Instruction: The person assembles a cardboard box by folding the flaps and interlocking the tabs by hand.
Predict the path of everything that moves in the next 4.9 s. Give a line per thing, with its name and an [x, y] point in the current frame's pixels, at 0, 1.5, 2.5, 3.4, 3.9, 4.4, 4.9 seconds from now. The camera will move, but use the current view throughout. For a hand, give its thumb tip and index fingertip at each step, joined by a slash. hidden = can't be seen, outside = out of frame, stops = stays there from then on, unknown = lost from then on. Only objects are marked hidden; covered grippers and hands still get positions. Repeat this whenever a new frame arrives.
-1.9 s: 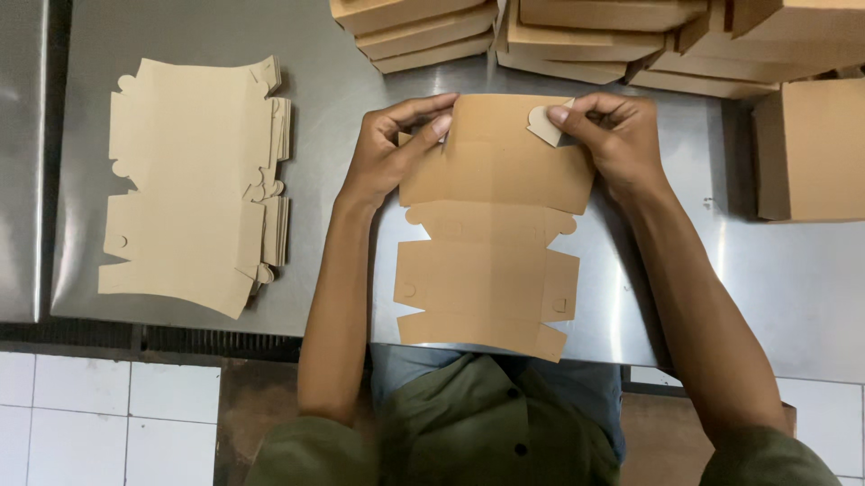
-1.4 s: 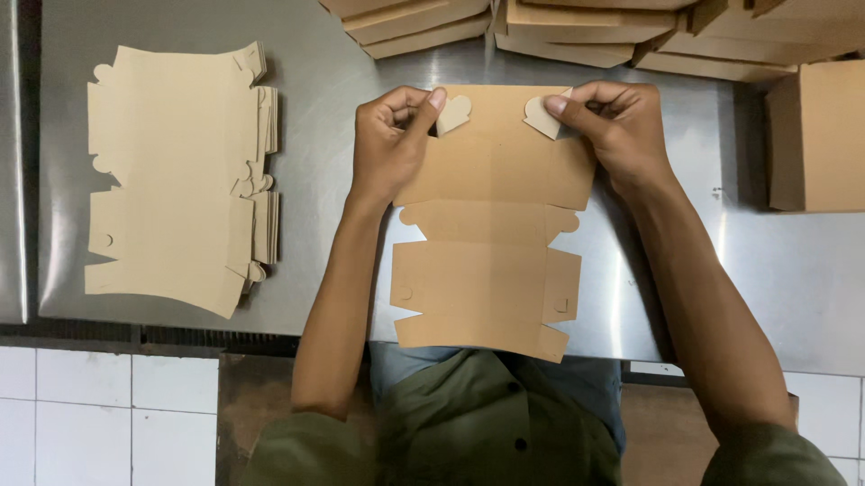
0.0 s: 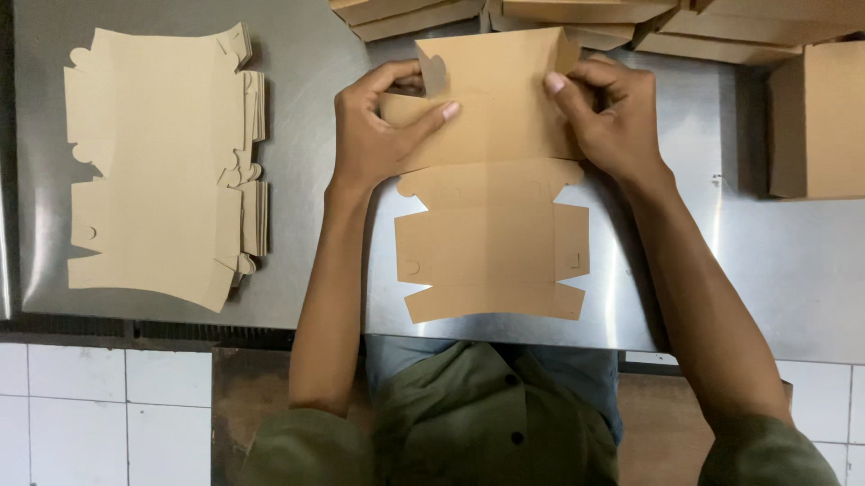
die-cut cardboard box blank: [492, 182] [420, 221] [448, 214] [444, 228] [441, 231] [441, 228] [441, 223]
left hand: [454, 104]/[434, 71] [587, 313]/[572, 231] [482, 117]/[474, 109] [486, 126]/[481, 123] [493, 130]/[490, 131] [487, 124]/[483, 122] [485, 118]/[480, 118]
right hand: [551, 74]/[578, 115] [523, 129]/[515, 121] [530, 96]/[533, 103] [510, 126]/[525, 128] [501, 148]/[514, 147] [495, 144]/[505, 138] [494, 137]/[505, 137]

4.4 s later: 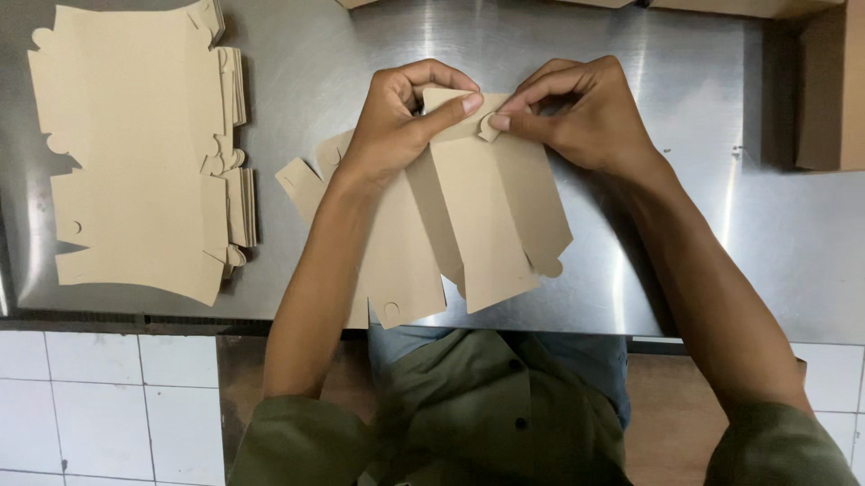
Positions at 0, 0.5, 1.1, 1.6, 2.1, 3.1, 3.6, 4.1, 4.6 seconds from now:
die-cut cardboard box blank: [432, 213] [433, 208] [431, 214] [431, 219] [400, 201] [437, 230] stops
left hand: [480, 97]/[475, 95] [477, 91]/[472, 91] [483, 109]/[478, 105] [485, 116]/[480, 111] [535, 305]/[562, 287] [487, 148]/[488, 145] [479, 138]/[476, 137] [477, 128]/[472, 137] [477, 128]/[470, 137]
right hand: [489, 120]/[501, 113] [488, 112]/[500, 111] [485, 129]/[485, 119] [481, 133]/[506, 145] [486, 141]/[493, 146] [493, 149]/[500, 145] [491, 148]/[508, 149] [496, 141]/[509, 149] [492, 140]/[554, 158]

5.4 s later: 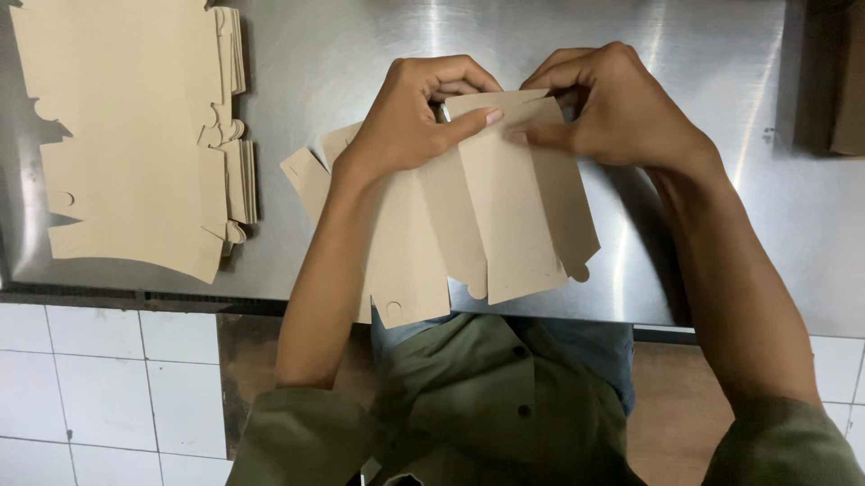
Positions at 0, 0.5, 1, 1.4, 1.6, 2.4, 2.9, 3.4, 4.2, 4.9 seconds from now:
die-cut cardboard box blank: [449, 209] [451, 206] [446, 208] [440, 210] [444, 210] [442, 209] [441, 206] [413, 179] [498, 266] [533, 219]
left hand: [497, 111]/[498, 103] [501, 99]/[514, 79] [500, 111]/[521, 82] [505, 103]/[515, 95] [503, 107]/[518, 88] [503, 102]/[512, 82] [502, 97]/[500, 70] [425, 57]/[428, 20] [481, 178]/[488, 126] [469, 109]/[467, 103]
right hand: [528, 135]/[523, 128] [544, 120]/[553, 130] [547, 100]/[552, 124] [548, 102]/[559, 131] [544, 99]/[544, 126] [544, 89]/[538, 121] [540, 87]/[532, 114] [571, 31]/[542, 96] [561, 83]/[537, 78] [517, 129]/[519, 96]

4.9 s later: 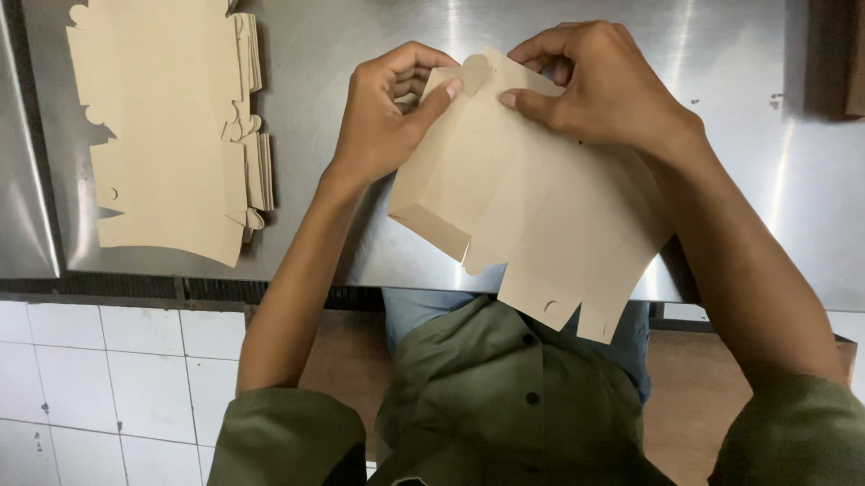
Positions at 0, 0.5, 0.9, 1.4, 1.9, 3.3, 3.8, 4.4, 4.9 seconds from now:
die-cut cardboard box blank: [527, 189] [556, 196] [559, 195] [557, 188] [557, 197] [555, 220] [568, 201] stops
left hand: [457, 81]/[456, 76] [480, 102]/[480, 99] [488, 110]/[483, 117] [492, 97]/[480, 92] [492, 103]/[488, 91] [461, 134]/[481, 124] [472, 122]/[462, 134] [456, 124]/[433, 131] [457, 121]/[466, 145]
right hand: [509, 101]/[510, 71] [504, 75]/[507, 100] [500, 72]/[509, 94] [504, 69]/[508, 82] [504, 99]/[497, 98] [513, 100]/[511, 123] [511, 114]/[508, 121] [504, 117]/[508, 126] [507, 120]/[506, 126]

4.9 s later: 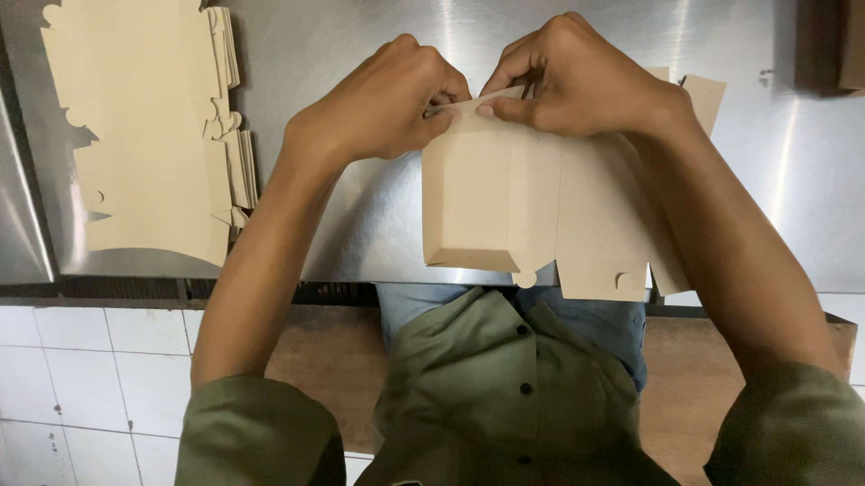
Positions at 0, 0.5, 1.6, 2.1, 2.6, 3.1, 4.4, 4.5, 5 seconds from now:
die-cut cardboard box blank: [551, 189] [550, 176] [563, 138] [557, 120] [558, 111] [551, 104] [555, 128] [543, 126] [522, 111]
left hand: [437, 109]/[447, 134] [446, 118]/[432, 126] [447, 93]/[463, 79] [467, 22]/[474, 21] [466, 35]/[469, 29] [440, 23]/[442, 20] [447, 47]/[455, 47] [438, 43]/[444, 44] [420, 27]/[427, 25]
right hand: [487, 107]/[487, 113] [522, 50]/[513, 56] [546, 41]/[541, 45] [542, 59]/[535, 27] [545, 39]/[537, 8] outside [549, 33]/[564, 29] [558, 25]/[551, 23] [672, 256]/[634, 242]

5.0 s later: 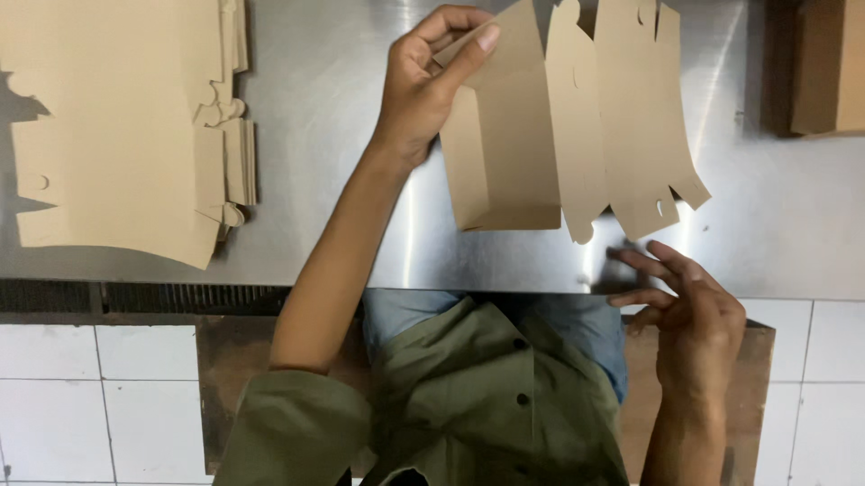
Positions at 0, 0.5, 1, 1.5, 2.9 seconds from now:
die-cut cardboard box blank: [578, 124] [604, 205] [581, 215] [570, 224] [557, 210]
left hand: [492, 34]/[492, 33] [525, 85]/[525, 79] [532, 98]/[534, 99] [534, 107]/[535, 108] [528, 101]/[526, 100]
right hand: [685, 266]/[645, 253] [646, 197]/[636, 175] [589, 132]/[583, 121] [575, 151]/[573, 143] [535, 143]/[538, 134]

